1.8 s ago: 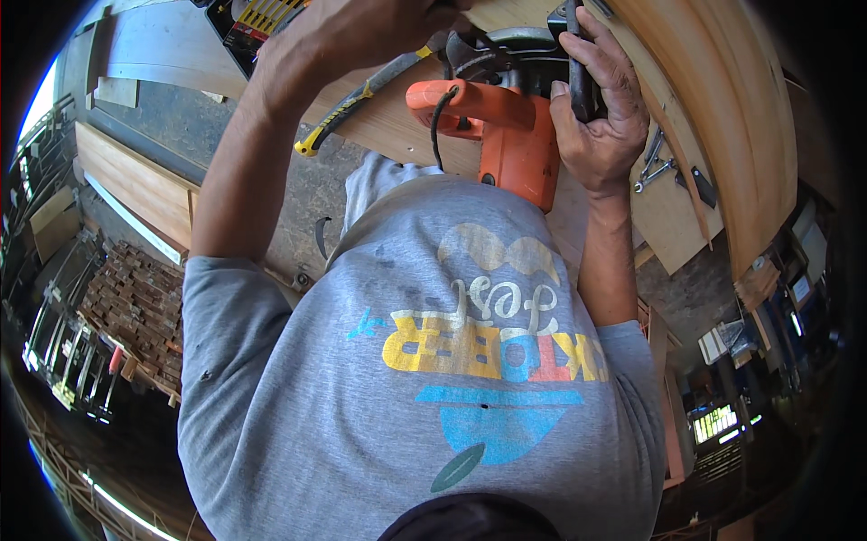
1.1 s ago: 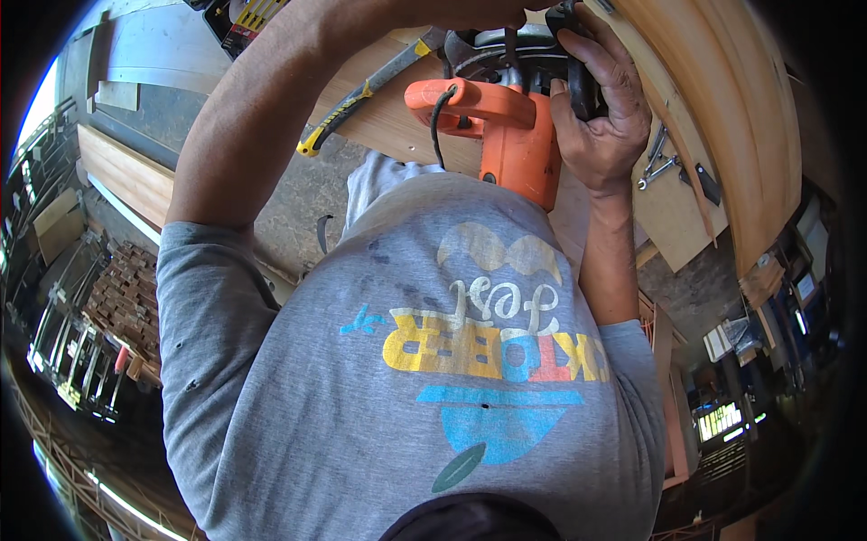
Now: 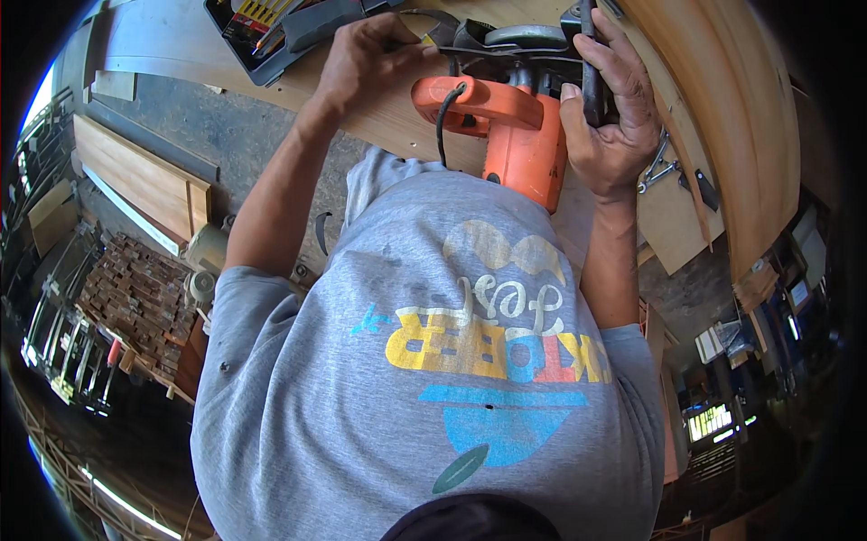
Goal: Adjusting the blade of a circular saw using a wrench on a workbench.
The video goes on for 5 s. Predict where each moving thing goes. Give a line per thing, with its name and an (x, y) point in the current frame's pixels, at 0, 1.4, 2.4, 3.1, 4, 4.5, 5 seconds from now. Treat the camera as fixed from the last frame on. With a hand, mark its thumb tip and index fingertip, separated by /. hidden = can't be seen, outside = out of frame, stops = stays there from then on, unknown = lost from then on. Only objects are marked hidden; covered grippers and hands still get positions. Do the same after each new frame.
orange circular saw: (522, 114) (536, 125) (528, 113) (526, 108) (526, 108) (526, 108) (518, 102)
dark metal wrench: (467, 53) (460, 72) (404, 41) outside outside stops
dark metal wrench: (657, 156) (657, 156) (657, 156) (657, 156) (697, 132) outside (466, 42)
left hand: (429, 54)/(415, 53) (434, 82)/(432, 82) (383, 59)/(387, 60) outside/(388, 1) (610, 26)/(621, 8) outside (436, 25)/(435, 29)
right hand: (573, 90)/(570, 41) (569, 97)/(570, 42) (628, 136)/(643, 124) (647, 149)/(645, 155) (662, 167)/(682, 165) (598, 114)/(643, 85) (564, 101)/(590, 48)

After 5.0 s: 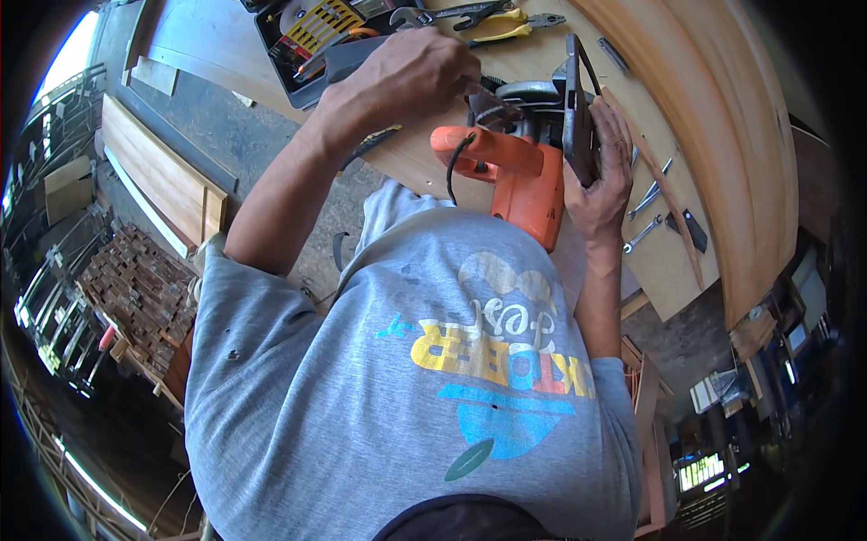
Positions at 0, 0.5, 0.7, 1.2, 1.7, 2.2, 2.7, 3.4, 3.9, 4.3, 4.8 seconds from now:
dark metal wrench: (485, 95) (525, 98) (503, 91) (489, 113) (497, 95) (535, 99) (503, 90) (487, 102) (497, 102) (488, 104) (475, 110)
left hand: (461, 77)/(459, 80) (509, 61)/(503, 63) (486, 66)/(480, 68) (462, 115)/(457, 116) (472, 79)/(470, 76) (538, 52)/(535, 55) (486, 72)/(486, 67) (459, 107)/(457, 106) (469, 90)/(453, 92) (459, 102)/(452, 102) (449, 121)/(453, 121)
right hand: (565, 152)/(590, 105) (576, 157)/(598, 111) (577, 158)/(596, 110) (584, 163)/(602, 114) (578, 159)/(597, 112) (575, 162)/(600, 115) (579, 160)/(599, 114) (585, 162)/(605, 118) (582, 161)/(601, 116) (577, 162)/(596, 115) (586, 158)/(608, 115)

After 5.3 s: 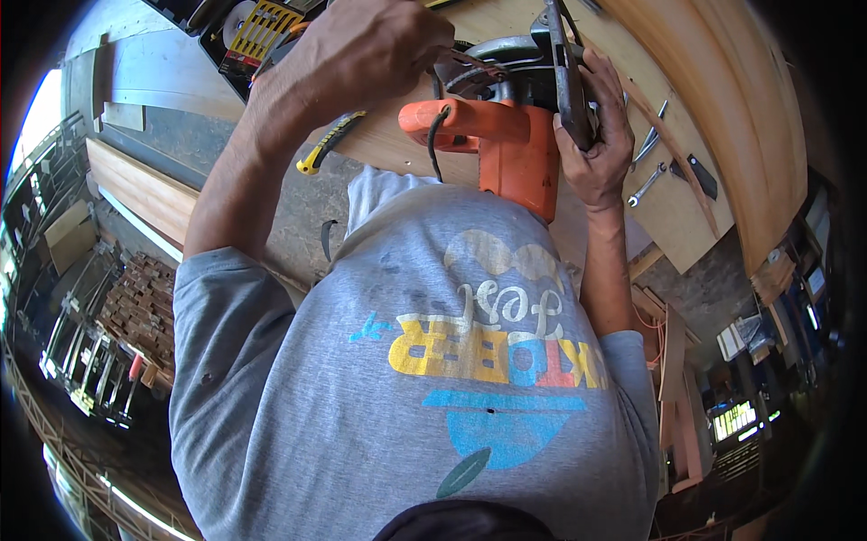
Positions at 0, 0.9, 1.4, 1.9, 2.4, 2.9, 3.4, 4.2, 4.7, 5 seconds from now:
dark metal wrench: (467, 60) (499, 54) (501, 65) (502, 75) (498, 63) (480, 54) (464, 47) (449, 71) (441, 77) (443, 79)
left hand: (429, 54)/(429, 45) (465, 9)/(478, 5) (541, 20)/(535, 15) (495, 37)/(499, 28) (516, 17)/(517, 24) (534, 31)/(547, 27) (444, 24)/(440, 17) (418, 77)/(396, 72) (396, 87)/(399, 78) (400, 90)/(401, 83)

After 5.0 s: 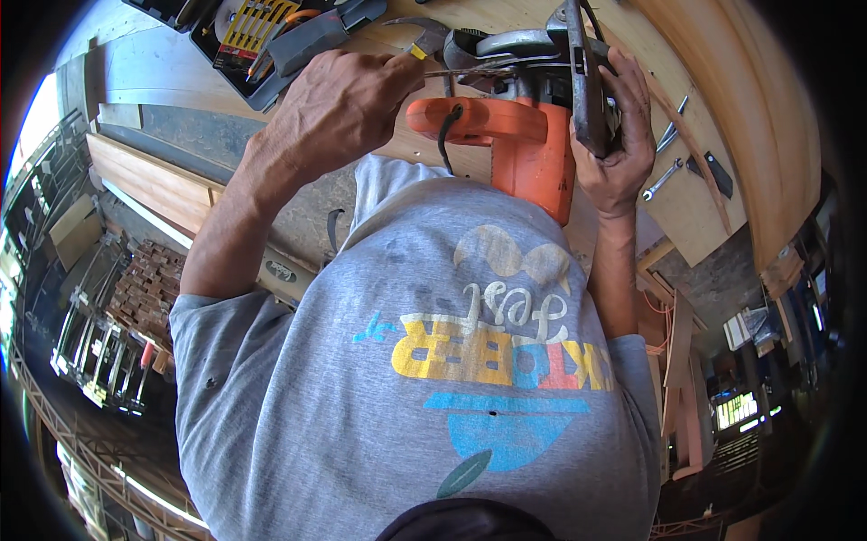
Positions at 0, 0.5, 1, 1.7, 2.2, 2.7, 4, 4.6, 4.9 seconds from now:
orange circular saw: (527, 120) (527, 120) (527, 119) (527, 118) (546, 107) (548, 113) stops
dark metal wrench: (454, 73) (471, 66) (463, 70) (468, 75) (462, 87) (484, 69) (458, 77) (484, 65) (510, 53)
left hand: (406, 86)/(407, 79) (413, 75)/(413, 68) (411, 76)/(412, 68) (438, 86)/(427, 82) (429, 102)/(418, 99) (447, 85)/(428, 88) (423, 92)/(421, 85) (451, 72)/(447, 69) (467, 46)/(452, 50)

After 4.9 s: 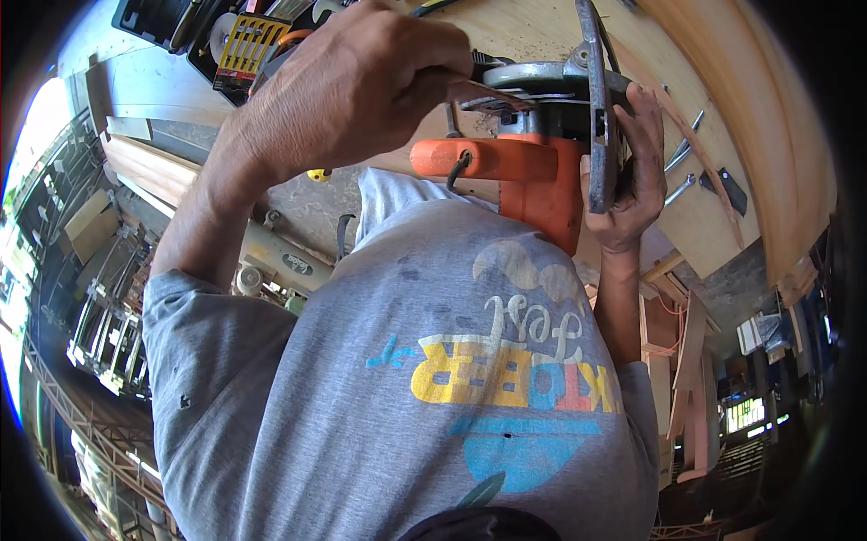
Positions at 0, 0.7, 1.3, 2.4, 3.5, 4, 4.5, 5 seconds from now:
dark metal wrench: (493, 93) (490, 103) (470, 108) (446, 117) (498, 106) (490, 108) (483, 103) (475, 104)
left hand: (447, 88)/(431, 94) (453, 106)/(450, 97) (435, 124)/(434, 112) (422, 131)/(417, 134) (470, 87)/(460, 90) (450, 107)/(438, 111) (436, 120)/(432, 105) (436, 138)/(442, 106)

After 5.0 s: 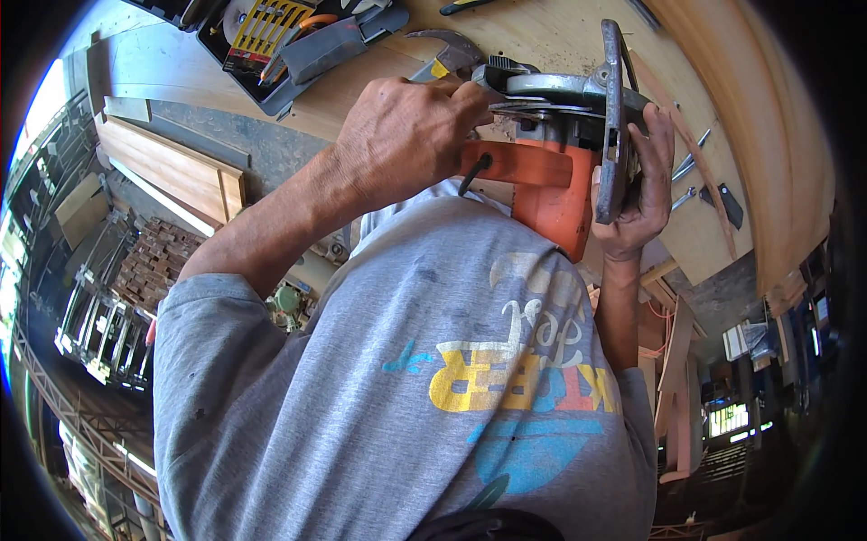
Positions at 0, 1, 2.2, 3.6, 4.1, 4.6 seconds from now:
orange circular saw: (550, 157) (548, 153) (565, 162) (516, 106) (521, 109) (520, 114)
dark metal wrench: (507, 107) (501, 115) (536, 116) (431, 70) (429, 55) (423, 33)
left hand: (465, 137)/(475, 106) (472, 136)/(460, 116) (509, 105)/(498, 102) (406, 70)/(395, 75) (410, 54)/(399, 56) (416, 28)/(406, 23)
right hand: (601, 173)/(628, 124) (594, 172)/(621, 111) (600, 184)/(635, 122) (526, 41)/(505, 4) (534, 47)/(517, 8) (529, 43)/(510, 9)

